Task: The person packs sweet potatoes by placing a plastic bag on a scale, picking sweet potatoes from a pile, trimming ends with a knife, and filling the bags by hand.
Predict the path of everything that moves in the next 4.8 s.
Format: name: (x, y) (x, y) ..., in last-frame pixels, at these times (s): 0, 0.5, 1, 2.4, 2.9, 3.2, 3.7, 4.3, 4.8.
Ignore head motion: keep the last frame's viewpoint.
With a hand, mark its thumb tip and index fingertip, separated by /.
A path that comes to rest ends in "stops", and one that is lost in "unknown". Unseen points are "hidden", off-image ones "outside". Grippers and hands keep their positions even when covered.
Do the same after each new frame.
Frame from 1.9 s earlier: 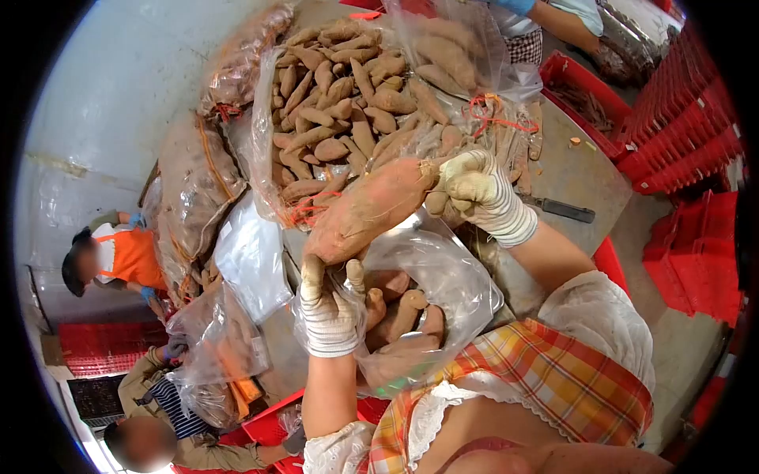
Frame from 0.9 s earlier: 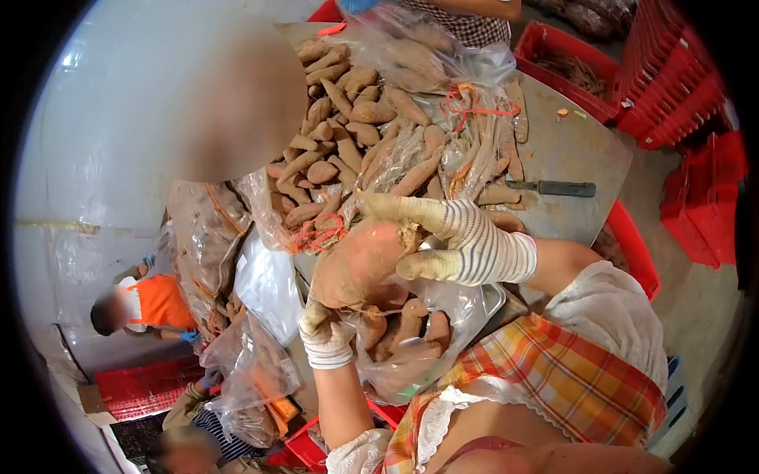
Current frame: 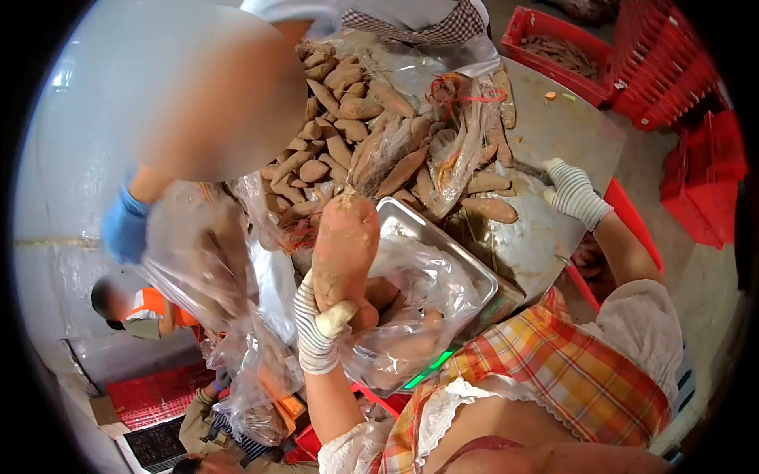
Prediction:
large thick sweet potato: (345, 252) (386, 263) (388, 262) (376, 269) (387, 266) (386, 263) (389, 262) (370, 285) (365, 301)
black-handled knife: (540, 174) (458, 230) (452, 229) (506, 192) (472, 220) (475, 216) (463, 235) (498, 169) (531, 166)
left hand: (347, 309)/(335, 259) (393, 319)/(361, 264) (401, 316)/(363, 266) (394, 323)/(346, 268) (407, 319)/(357, 269) (405, 314)/(356, 270) (409, 312)/(356, 269) (387, 343)/(353, 278) (373, 353)/(336, 285)
right hand: (549, 186)/(543, 167) (462, 257)/(454, 233) (455, 253)/(454, 229) (498, 198)/(497, 180) (449, 243)/(450, 221) (450, 232)/(442, 203) (435, 247)/(410, 212) (486, 168)/(490, 159) (518, 154)/(525, 149)

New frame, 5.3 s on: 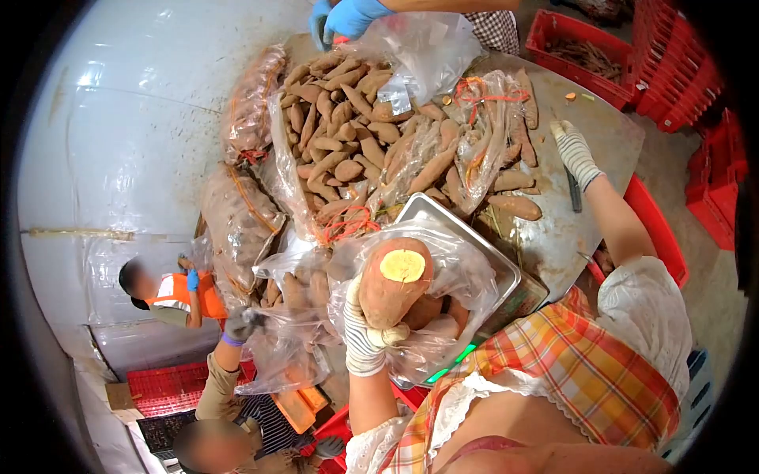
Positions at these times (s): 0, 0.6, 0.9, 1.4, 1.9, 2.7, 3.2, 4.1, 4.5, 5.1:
large thick sweet potato: (395, 281) (405, 273) (419, 271) (421, 275) (413, 264) (426, 262) (430, 269) (574, 202) (558, 202) (564, 195)
clear plastic bag of sweet potatoes: (436, 310) (436, 310) (436, 310) (436, 310) (436, 310) (436, 310) (436, 310) (438, 281) (432, 282) (423, 285)
left hand: (399, 332)/(368, 270) (400, 332)/(381, 271) (423, 329)/(389, 261) (436, 321)/(397, 259) (439, 297)/(401, 251) (453, 293)/(408, 248) (432, 290)/(425, 247) (453, 269)/(445, 240) (456, 273)/(449, 245) (456, 277)/(450, 250)
right hand: (552, 125)/(555, 125) (532, 152)/(538, 124) (464, 259)/(435, 203) (435, 289)/(416, 225) (542, 158)/(552, 127) (517, 168)/(510, 156) (515, 176)/(518, 146) (601, 176)/(582, 164) (550, 226)/(564, 168) (557, 217)/(562, 163)

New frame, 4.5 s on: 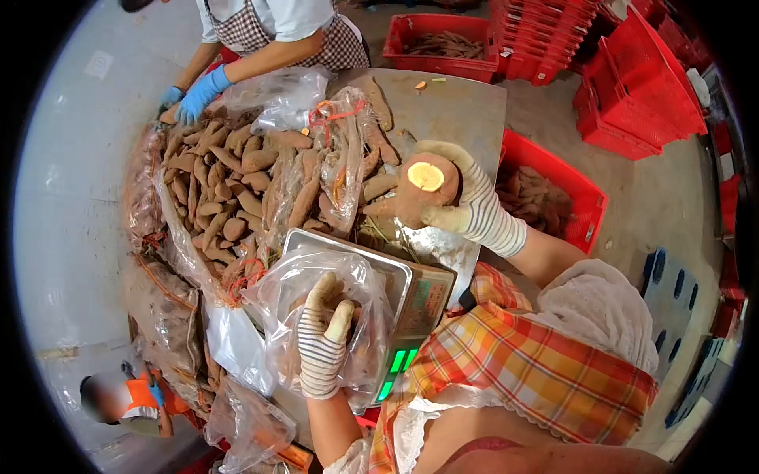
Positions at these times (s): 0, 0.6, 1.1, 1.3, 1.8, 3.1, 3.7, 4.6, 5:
plump reddish tapered sweet potato: (234, 229) (234, 229) (234, 229) (234, 229) (231, 241) (278, 247) (279, 227) (288, 234) (285, 248)
clear plastic bag of sweet potatoes: (332, 320) (312, 329) (251, 352) (219, 353) (197, 357) (202, 337) (236, 316) (272, 311) (268, 312)
left hand: (347, 304)/(332, 278) (350, 309)/(336, 282) (317, 342)/(312, 304) (271, 355)/(268, 317) (223, 361)/(237, 322) (249, 269)/(238, 249) (257, 267)/(256, 243) (288, 279)/(285, 246) (303, 277)/(291, 244)
right hand: (424, 220)/(422, 149) (429, 207)/(419, 145) (381, 166)/(380, 147) (254, 218)/(241, 206) (225, 230)/(233, 223) (304, 211)/(306, 228) (318, 240)/(284, 170) (307, 242)/(272, 180) (301, 235)/(276, 204)

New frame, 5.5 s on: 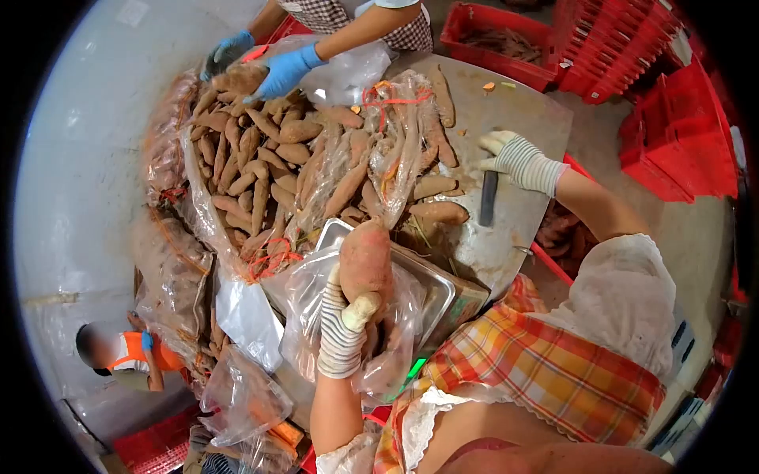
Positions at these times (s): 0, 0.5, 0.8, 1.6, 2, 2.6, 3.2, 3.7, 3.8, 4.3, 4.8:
black-handled knife: (490, 187) (478, 155) (417, 230) (432, 216) (450, 269) (397, 247) (401, 265) (468, 166) (456, 148) (497, 141) (497, 141)
plump reddish tapered sweet potato: (365, 261) (363, 266) (361, 271) (358, 300) (376, 294) (343, 286) (369, 292) (313, 292) (309, 288) (372, 196) (318, 114)
clear plastic bag of sweet potatoes: (365, 329) (365, 335) (363, 343) (366, 343) (373, 350) (358, 342) (357, 331) (349, 343) (345, 348) (350, 338) (337, 351)
left hand: (368, 299)/(357, 253) (384, 304)/(349, 258) (388, 310)/(343, 260) (389, 325)/(335, 274) (393, 330)/(322, 271) (388, 310)/(333, 261) (385, 301)/(336, 271) (354, 309)/(295, 275) (305, 312)/(301, 263) (270, 309)/(317, 274) (257, 370)/(283, 334)
right hand: (499, 168)/(479, 169) (478, 173)/(480, 133) (431, 240)/(417, 217) (421, 222)/(414, 210) (398, 251)/(386, 260) (408, 277)/(394, 240) (415, 278)/(413, 248) (461, 176)/(462, 161) (456, 166)/(456, 143) (369, 161)/(350, 186) (313, 92)/(307, 102)

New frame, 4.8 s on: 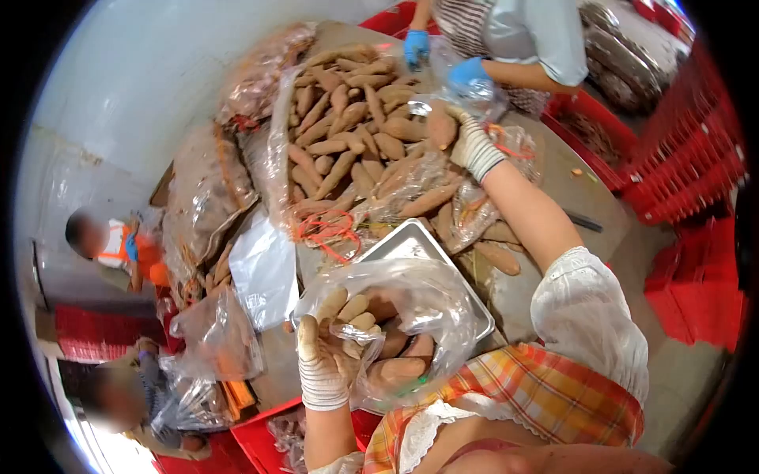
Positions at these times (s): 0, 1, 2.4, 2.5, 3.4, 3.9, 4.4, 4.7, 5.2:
long slender sweet potato: (336, 173) (336, 173) hidden hidden (372, 190) (415, 246) (430, 239) (450, 229) (413, 268)
clear plastic bag of sweet potatoes: (389, 332) (361, 327) (311, 351) (310, 351) (373, 330) (387, 347) (398, 336) (410, 329) (402, 351)
left hand: (297, 318)/(340, 296) (318, 344)/(328, 320) (309, 349)/(331, 318) (309, 350)/(333, 321) (324, 274)/(321, 246) (400, 285)/(367, 241) (389, 297)/(368, 256) (375, 292)/(367, 259) (360, 329)/(338, 289)
right hand: (448, 105)/(435, 110) (384, 132)/(394, 110) (310, 200)/(315, 195) (306, 199)/(313, 192) (449, 150)/(437, 155) (479, 204)/(456, 203) (509, 201)/(491, 172) (500, 225)/(493, 178) (498, 208)/(461, 207)

